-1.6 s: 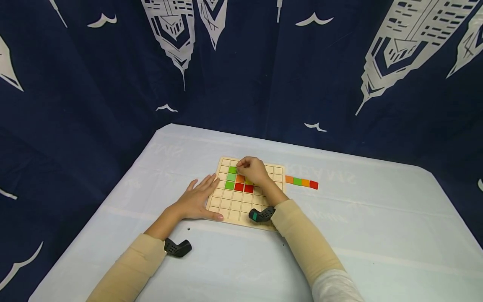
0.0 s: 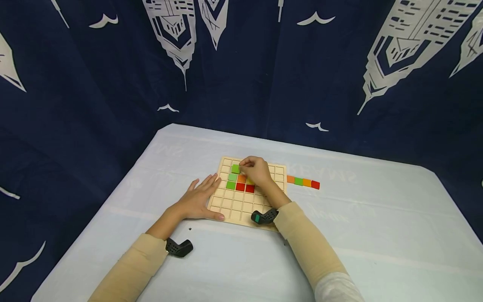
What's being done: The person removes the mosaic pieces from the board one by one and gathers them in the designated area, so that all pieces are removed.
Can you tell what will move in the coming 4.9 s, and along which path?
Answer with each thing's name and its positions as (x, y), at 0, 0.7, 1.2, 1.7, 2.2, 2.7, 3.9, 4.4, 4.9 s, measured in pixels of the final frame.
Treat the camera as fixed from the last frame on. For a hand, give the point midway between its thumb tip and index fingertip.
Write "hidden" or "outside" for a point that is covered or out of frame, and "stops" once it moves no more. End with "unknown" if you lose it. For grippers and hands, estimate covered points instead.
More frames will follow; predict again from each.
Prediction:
green square tile: (235, 169) (249, 169) (257, 172) (263, 176) (273, 181) (282, 185) (305, 183) (319, 186) (326, 187)
right hand: (245, 166) (258, 168) (266, 170) (273, 174) (283, 179) (292, 183) (315, 182) (330, 183) (337, 185)

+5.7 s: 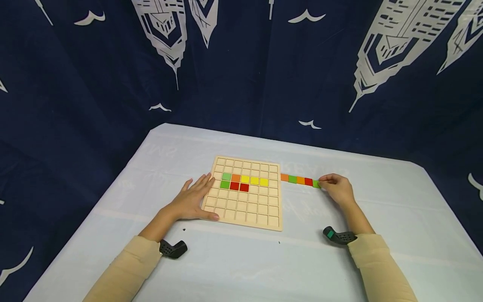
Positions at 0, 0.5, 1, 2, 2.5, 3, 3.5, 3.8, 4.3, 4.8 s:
yellow square tile: (264, 182) (264, 182) (264, 182) (264, 182) (264, 182) (264, 182) (264, 181) (265, 181) (271, 180) (281, 182)
right hand: (326, 181) (325, 179) (309, 178) (281, 178) (274, 182) (272, 182) (272, 182) (274, 180) (280, 178) (291, 180)

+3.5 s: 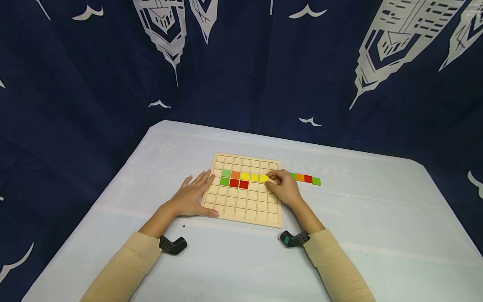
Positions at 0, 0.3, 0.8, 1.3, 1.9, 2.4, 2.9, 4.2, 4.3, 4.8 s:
yellow square tile: (264, 179) (264, 178) (270, 178) (281, 180) (286, 183) stops
right hand: (271, 180) (273, 178) (280, 175) (291, 178) (296, 181) (295, 182) (290, 179) (262, 177) stops

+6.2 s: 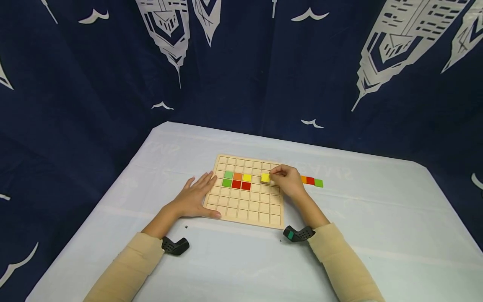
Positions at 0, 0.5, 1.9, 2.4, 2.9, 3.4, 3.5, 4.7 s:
yellow square tile: (265, 178) (275, 179) (298, 185) stops
right hand: (275, 175) (285, 177) (308, 183) (307, 184) (306, 183) (296, 179) (293, 179) (264, 177)

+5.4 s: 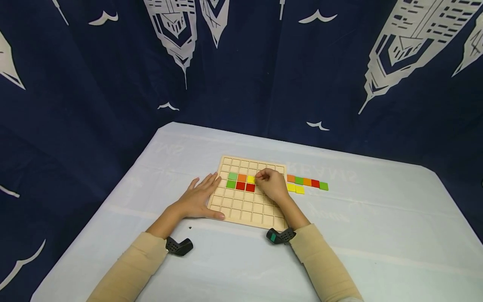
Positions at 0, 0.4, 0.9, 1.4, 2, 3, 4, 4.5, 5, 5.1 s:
yellow square tile: (251, 180) (251, 180) (251, 179) (251, 178) (261, 179) (288, 184) (304, 189) (311, 192) stops
right hand: (261, 179) (259, 179) (260, 178) (260, 177) (270, 177) (299, 182) (316, 188) stops

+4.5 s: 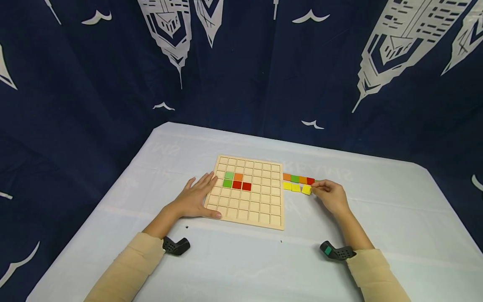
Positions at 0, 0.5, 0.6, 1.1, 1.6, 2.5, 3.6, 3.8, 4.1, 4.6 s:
right hand: (317, 187) (315, 186) (314, 186) (308, 182) (287, 178) (258, 175) (245, 178) stops

